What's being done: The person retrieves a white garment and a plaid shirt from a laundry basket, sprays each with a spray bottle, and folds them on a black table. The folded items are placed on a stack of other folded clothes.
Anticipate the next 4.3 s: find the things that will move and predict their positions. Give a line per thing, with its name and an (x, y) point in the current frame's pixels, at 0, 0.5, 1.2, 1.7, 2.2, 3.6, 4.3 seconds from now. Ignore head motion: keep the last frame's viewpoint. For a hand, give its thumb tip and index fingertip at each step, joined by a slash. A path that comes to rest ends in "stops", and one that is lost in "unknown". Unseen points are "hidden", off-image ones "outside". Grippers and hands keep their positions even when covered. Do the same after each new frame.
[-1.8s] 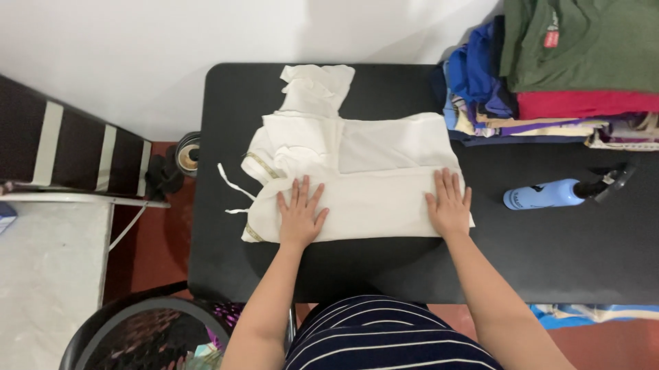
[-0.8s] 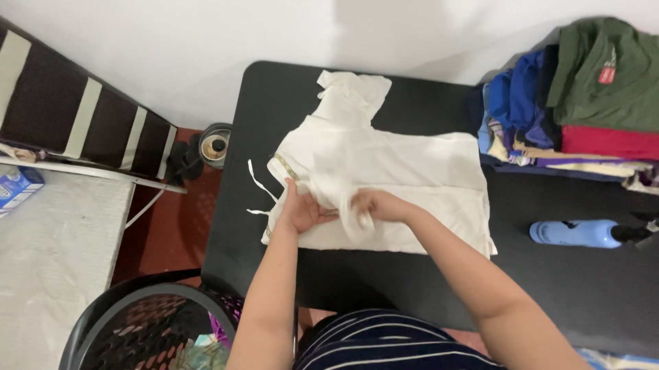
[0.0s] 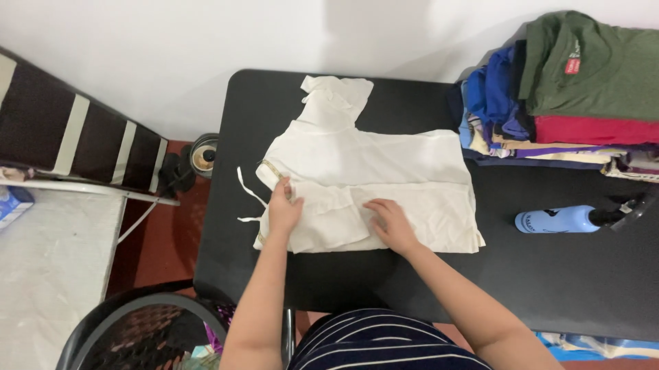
white top with gold trim: (362, 185) (370, 176) (376, 192) (372, 208) (381, 221) (347, 230) (343, 226)
left hand: (303, 201)/(287, 178) (302, 138)/(297, 130) (310, 150)/(303, 141) (304, 203)/(295, 206) (315, 212)/(314, 202) (319, 223)/(304, 210) (345, 232)/(336, 206)
right hand: (373, 223)/(364, 205) (446, 175)/(446, 162) (464, 162)/(461, 158) (466, 216)/(459, 205) (447, 221)/(451, 201) (343, 258)/(342, 228) (356, 236)/(356, 210)

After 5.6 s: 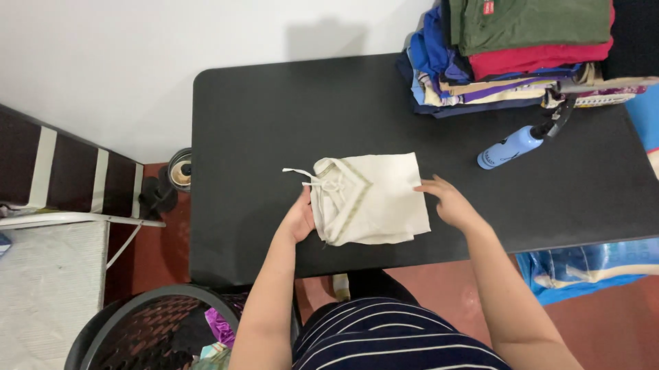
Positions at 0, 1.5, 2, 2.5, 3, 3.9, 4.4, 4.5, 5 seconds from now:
white top with gold trim: (369, 198) (596, 129) (582, 83) (534, 74) (522, 79) (522, 79) (522, 79) (522, 79) hidden
left hand: (305, 182)/(324, 187) (633, 151)/(598, 89) (645, 93)/(613, 39) (598, 70)/(553, 24) (586, 92)/(591, 42) (543, 183)/(535, 123) (423, 317)/(393, 270) (393, 355)/(354, 313) outside
right hand: (446, 204)/(415, 190) outside outside outside (616, 74)/(616, 40) (617, 155)/(615, 98) (476, 257)/(447, 216) (435, 286)/(401, 247) outside

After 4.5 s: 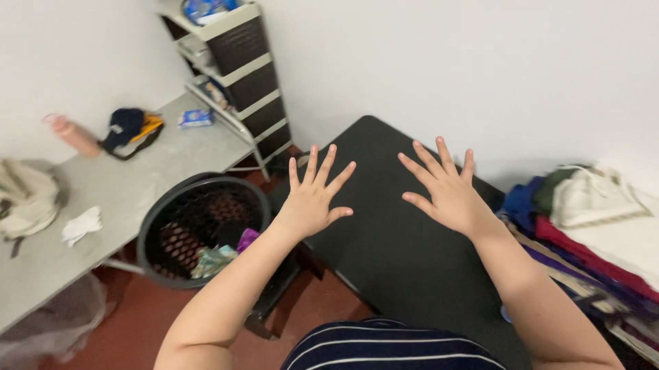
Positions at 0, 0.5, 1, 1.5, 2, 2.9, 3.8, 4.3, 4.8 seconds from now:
plaid shirt: (213, 261) (213, 261) (213, 261) (213, 261) (213, 261) (212, 283) (165, 228) (138, 191) (177, 226)
left hand: (352, 213)/(353, 164) (226, 229)/(210, 182) (155, 242)/(125, 204) (132, 237)/(97, 207) (158, 248)/(135, 220) (165, 254)/(164, 240) (183, 246)/(183, 242) (152, 211)/(138, 207) (172, 218)/(137, 213)
right hand: (405, 196)/(403, 158) (257, 198)/(247, 162) (182, 211)/(163, 183) (149, 214)/(128, 191) (166, 230)/(149, 213) (203, 271)/(202, 262) (164, 210)/(162, 204) (174, 174)/(181, 161) (193, 212)/(184, 198)

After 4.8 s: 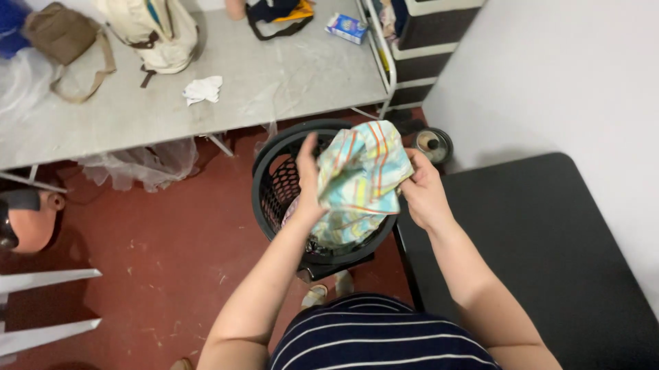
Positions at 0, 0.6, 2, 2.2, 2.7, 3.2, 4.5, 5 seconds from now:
plaid shirt: (360, 180) (383, 205) outside (656, 349) (645, 303) (658, 300) (647, 279) (616, 297)
left hand: (355, 165)/(312, 134) (360, 148)/(356, 130) outside outside outside outside (642, 219)/(643, 189) (617, 257)/(630, 218)
right hand: (389, 174)/(391, 153) (433, 217)/(454, 195) outside outside outside outside outside outside

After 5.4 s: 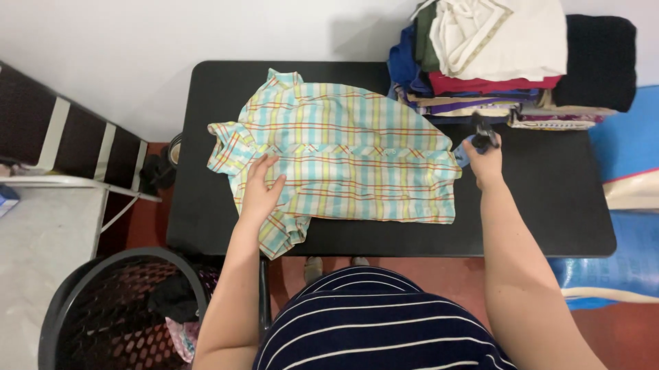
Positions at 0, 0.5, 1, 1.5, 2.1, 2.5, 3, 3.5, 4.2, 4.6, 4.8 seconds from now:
plaid shirt: (335, 156) (335, 156) (335, 156) (335, 156) (335, 156) (335, 156) (343, 166) (344, 201) (323, 202) (314, 189) (311, 184)
blue spray bottle: (474, 146) (420, 162) (371, 200) (416, 220) (473, 231) (506, 227) (507, 216) (441, 217) (427, 217) (436, 227) (439, 229)
left hand: (286, 179)/(278, 157) (283, 185)/(277, 167) (304, 188)/(300, 170) (330, 192)/(329, 175) (363, 188)/(366, 171) (380, 180)/(381, 164) (329, 193)/(326, 175) (323, 234)/(315, 225) (280, 198)/(271, 179) (263, 156)/(253, 146) (355, 213)/(352, 189)
right hand: (462, 143)/(483, 132) (413, 156)/(415, 134) (366, 204)/(365, 182) (390, 200)/(399, 177) (438, 202)/(451, 189) (459, 200)/(472, 185) (457, 196)/(465, 182) (403, 196)/(412, 184) (406, 193)/(421, 180) (415, 201)/(432, 189) (415, 210)/(432, 192)

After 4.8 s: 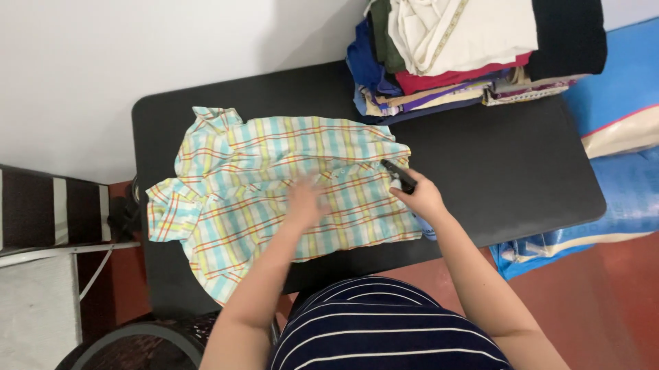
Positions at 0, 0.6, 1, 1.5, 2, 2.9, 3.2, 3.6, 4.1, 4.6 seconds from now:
plaid shirt: (283, 189) (299, 178) (315, 177) (310, 184) (321, 184) (302, 188) (302, 186) (312, 173) (325, 164) (334, 182)
blue spray bottle: (417, 203) (475, 185) (507, 173) (474, 182) (388, 210) (477, 156) (497, 154) stops
left hand: (334, 208)/(325, 186) (374, 201)/(380, 185) (389, 209)/(394, 189) (271, 218)/(244, 208) (268, 239)/(263, 230) (318, 252)/(304, 221) (307, 245)/(306, 232) (325, 207)/(321, 194) (277, 207)/(271, 199) (215, 221)/(230, 177)
right hand: (390, 192)/(401, 172) (417, 196)/(417, 171) (430, 181)/(430, 158) (415, 191)/(411, 167) (361, 213)/(355, 191) (467, 145)/(488, 132) (447, 153)/(497, 144) (367, 214)/(356, 182) (406, 162)/(399, 137) (467, 153)/(446, 124)

